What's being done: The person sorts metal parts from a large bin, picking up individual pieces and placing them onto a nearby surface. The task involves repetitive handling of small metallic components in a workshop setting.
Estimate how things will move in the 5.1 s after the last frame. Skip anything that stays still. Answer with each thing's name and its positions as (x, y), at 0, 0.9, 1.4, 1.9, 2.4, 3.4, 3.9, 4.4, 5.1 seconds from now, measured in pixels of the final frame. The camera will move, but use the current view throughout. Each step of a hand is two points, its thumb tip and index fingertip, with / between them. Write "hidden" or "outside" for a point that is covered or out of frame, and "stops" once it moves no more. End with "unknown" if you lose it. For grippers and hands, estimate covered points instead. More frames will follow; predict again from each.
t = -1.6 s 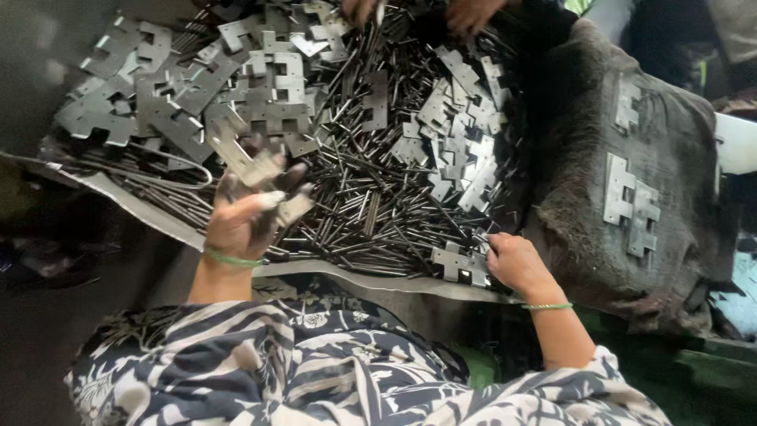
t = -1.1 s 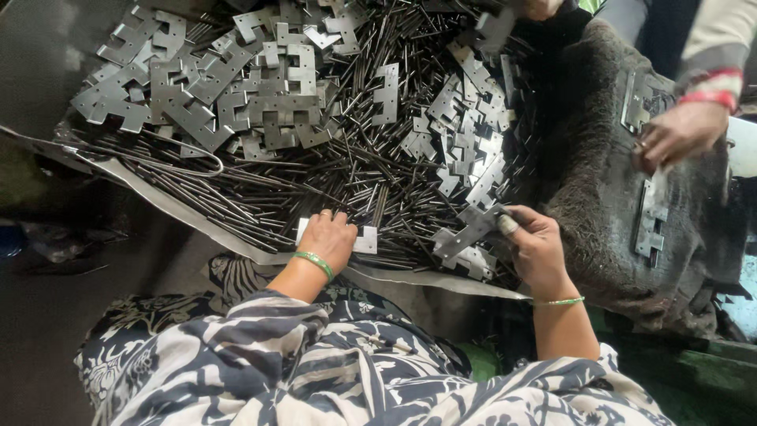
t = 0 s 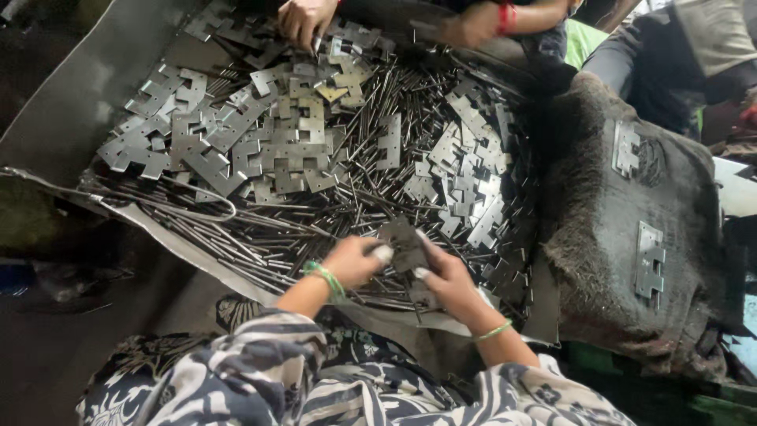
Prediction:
U-shaped metal rod tool: (177, 199) (177, 199) (177, 199) (177, 199) (177, 199) (177, 199) hidden hidden (211, 179)
notched metal hinge plate: (396, 248) (652, 255) hidden hidden hidden hidden hidden hidden hidden
notched metal hinge plate: (406, 245) (661, 259) hidden hidden hidden hidden hidden hidden hidden
notched metal hinge plate: hidden (317, 206) (281, 229) (146, 299) (153, 344) (122, 354) (260, 347) (199, 331) (226, 323)
left hand: (383, 260)/(383, 252) (322, 221)/(324, 202) (270, 240)/(261, 225) (164, 304)/(145, 283) (133, 346)/(140, 318) (90, 349)/(111, 321) (266, 325)/(286, 315) (182, 326)/(198, 297) (218, 317)/(235, 299)
right hand: (416, 273)/(416, 237) (655, 274)/(667, 256) (460, 287)/(457, 264) (453, 272)/(453, 257) (449, 303)/(443, 282) (449, 310)/(450, 289) (441, 321)/(441, 304) (451, 286)/(453, 272) (253, 203)/(225, 174)

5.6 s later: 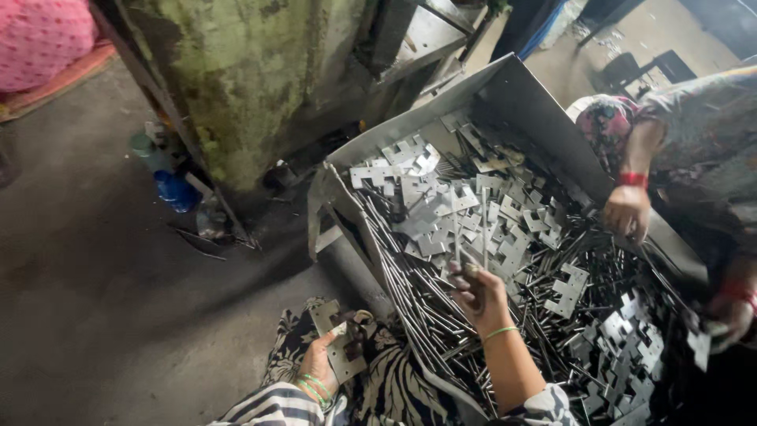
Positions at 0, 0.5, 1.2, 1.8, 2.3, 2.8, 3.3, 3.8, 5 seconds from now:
U-shaped metal rod tool: (470, 225) (431, 169) (426, 218) (476, 296) (500, 334) (521, 319) (563, 338) outside outside
notched metal hinge plate: (337, 340) (326, 354) (311, 355) (319, 338) (313, 331) (375, 324) (420, 338) (459, 362) (450, 367)
left hand: (336, 336)/(351, 334) (320, 334)/(334, 328) (307, 326)/(317, 319) (312, 331)/(321, 325) (318, 323)/(325, 317) (389, 340)/(382, 324) (415, 365)/(414, 349) (445, 363)/(466, 346) (435, 371)/(458, 351)
right hand: (467, 274)/(457, 258) (413, 207)/(431, 172) (424, 250)/(433, 227) (527, 349)/(516, 299) (528, 409)/(523, 362) (523, 384)/(541, 348) (538, 408)/(546, 382) outside outside

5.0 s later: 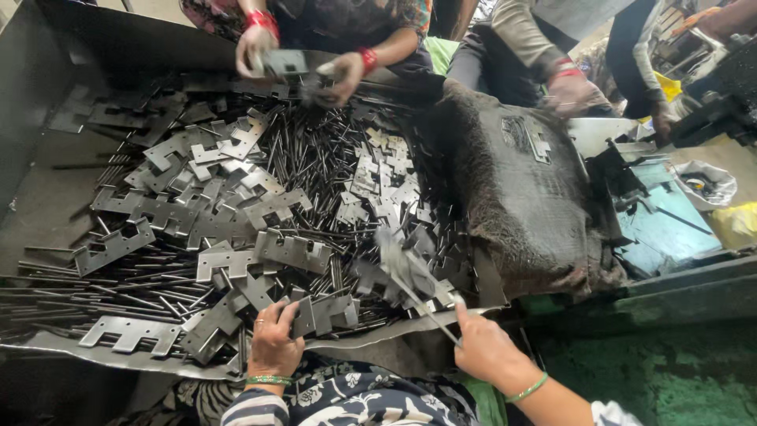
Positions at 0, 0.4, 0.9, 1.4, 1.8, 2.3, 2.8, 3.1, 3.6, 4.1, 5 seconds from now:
U-shaped metal rod tool: (420, 290) (342, 233) (95, 275) (78, 315) (62, 350) stops
notched metal hinge plate: (302, 317) (291, 320) (260, 319) (228, 318) (200, 317) (255, 316) (311, 314) (320, 311) (468, 191) (509, 199) (509, 199)
notched metal hinge plate: hidden hidden hidden hidden (381, 252) (403, 272) (394, 246) (352, 291) (472, 193) (513, 198) (513, 198)
notched metal hinge plate: hidden hidden hidden hidden hidden hidden hidden hidden hidden (393, 251) (398, 283)
left hand: (295, 333)/(295, 300) (294, 335)/(294, 304) (289, 320)/(290, 299) (278, 320)/(278, 301) (191, 299)/(200, 289) (260, 306)/(262, 290) (304, 301)/(321, 282) (304, 300)/(323, 282) (321, 316)/(314, 282) (299, 312)/(295, 302) (309, 308)/(326, 291)
right hand: (458, 342)/(463, 297) (394, 281)/(395, 241) (159, 328)/(148, 264) (430, 268)/(426, 243) (394, 283)/(393, 253) (413, 260)/(414, 253) (412, 255)/(407, 237) (371, 308)/(365, 284) (484, 212)/(483, 197) (416, 267)/(403, 248) (416, 280)/(410, 261)

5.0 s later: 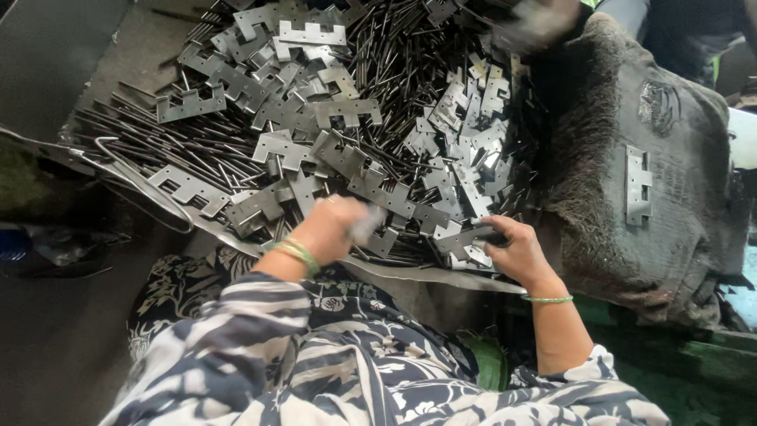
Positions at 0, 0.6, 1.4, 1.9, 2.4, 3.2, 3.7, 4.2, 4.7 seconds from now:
notched metal hinge plate: (364, 225) (351, 216) (645, 192) (661, 190) (661, 190) (661, 190) (661, 190) hidden hidden
notched metal hinge plate: (467, 239) (465, 206) (648, 193) (633, 188) (633, 188) (633, 188) hidden hidden hidden
notched metal hinge plate: hidden hidden (373, 227) (321, 190) (364, 235) (366, 239) (349, 227) (569, 204) (654, 237)
notched metal hinge plate: hidden hidden hidden (441, 183) (441, 197) (412, 210) (362, 230) (573, 209) (658, 238)
left hand: (361, 230)/(384, 220) (347, 200)/(362, 194) (352, 241)/(372, 228) (342, 200)/(343, 183) (371, 239)/(376, 237) (378, 244)/(389, 230) (322, 202)/(369, 207) (376, 241)/(363, 206) (352, 234)/(332, 219)
right hand: (477, 243)/(480, 221) (463, 231)/(464, 201) (630, 199)/(652, 173) (400, 225)/(404, 182) (460, 200)/(461, 185) (422, 191)/(425, 167) (361, 268)/(352, 225) (560, 206)/(563, 185) (502, 200)/(501, 192)

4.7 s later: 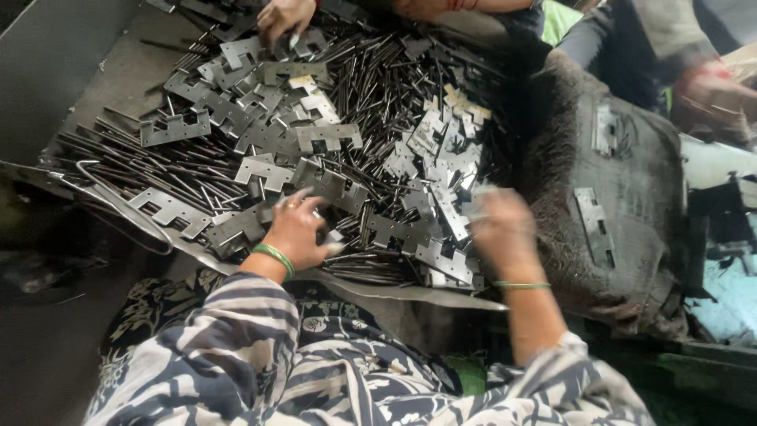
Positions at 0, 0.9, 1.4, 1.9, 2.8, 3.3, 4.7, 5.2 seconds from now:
notched metal hinge plate: (296, 215) (323, 248) (352, 226) (588, 187) (588, 227) hidden hidden hidden
notched metal hinge plate: (479, 204) (421, 213) (362, 232) (593, 190) (593, 228) hidden hidden hidden
notched metal hinge plate: (237, 231) (237, 231) (237, 231) (246, 214) (298, 198) (318, 208) (482, 223) (603, 196)
notched metal hinge plate: hidden hidden hidden hidden (462, 173) (449, 217) (484, 226) (606, 199)
left hand: (336, 250)/(316, 236) (319, 246)/(326, 233) (351, 210)/(369, 210) (248, 232)/(211, 211) (300, 194)/(300, 179) (318, 222)/(331, 215) (265, 224)/(233, 187) (254, 229)/(233, 189)
right hand: (480, 214)/(478, 206) (421, 225)/(418, 208) (383, 263)/(373, 223) (574, 202)/(585, 194) (450, 208)/(452, 189) (461, 209)/(458, 199) (495, 232)/(484, 206) (587, 214)/(601, 189)

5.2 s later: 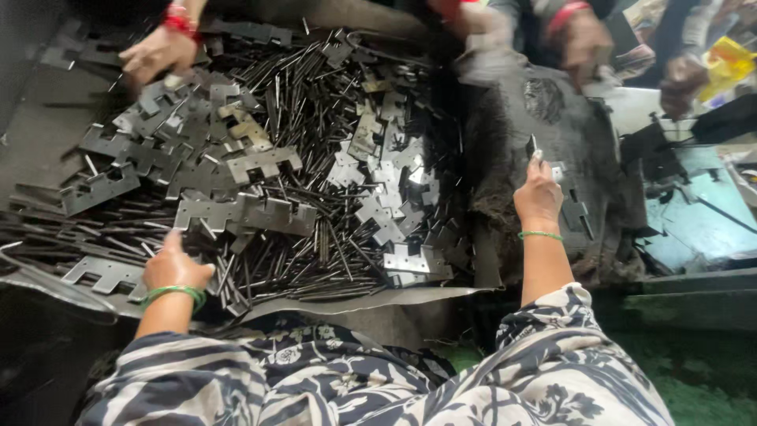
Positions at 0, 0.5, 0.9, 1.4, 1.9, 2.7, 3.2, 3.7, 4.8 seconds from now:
notched metal hinge plate: (536, 160) (528, 180) (528, 180) hidden hidden hidden hidden hidden hidden
notched metal hinge plate: (541, 162) (533, 181) (533, 181) hidden hidden hidden hidden hidden hidden
notched metal hinge plate: hidden (248, 224) (256, 235) (153, 263) (276, 264) (521, 156) (526, 174) (526, 174) hidden
notched metal hinge plate: hidden (376, 211) (403, 199) (345, 243) (287, 268) (527, 156) (532, 174) (532, 174) hidden
notched metal hinge plate: hidden hidden hidden (277, 214) (277, 214) (273, 214) (275, 239) (255, 242) (347, 238)
notched metal hinge plate: hidden hidden hidden hidden (412, 263) (412, 263) (409, 259) (390, 220) (365, 233)
left hand: (209, 271)/(178, 236) (275, 238)/(272, 221) (268, 243)/(261, 220) (199, 269)/(182, 233) (291, 243)/(308, 244) (260, 213)/(237, 206) (276, 238)/(259, 224) (248, 238)/(247, 234) (335, 254)/(327, 226)
right hand: (530, 179)/(536, 152) (381, 230)/(389, 207) (404, 215)/(406, 199) (365, 247)/(355, 229) (310, 279)/(289, 249) (500, 172)/(508, 144) (413, 259)/(395, 244) (393, 244)/(385, 215) (382, 244)/(375, 225)

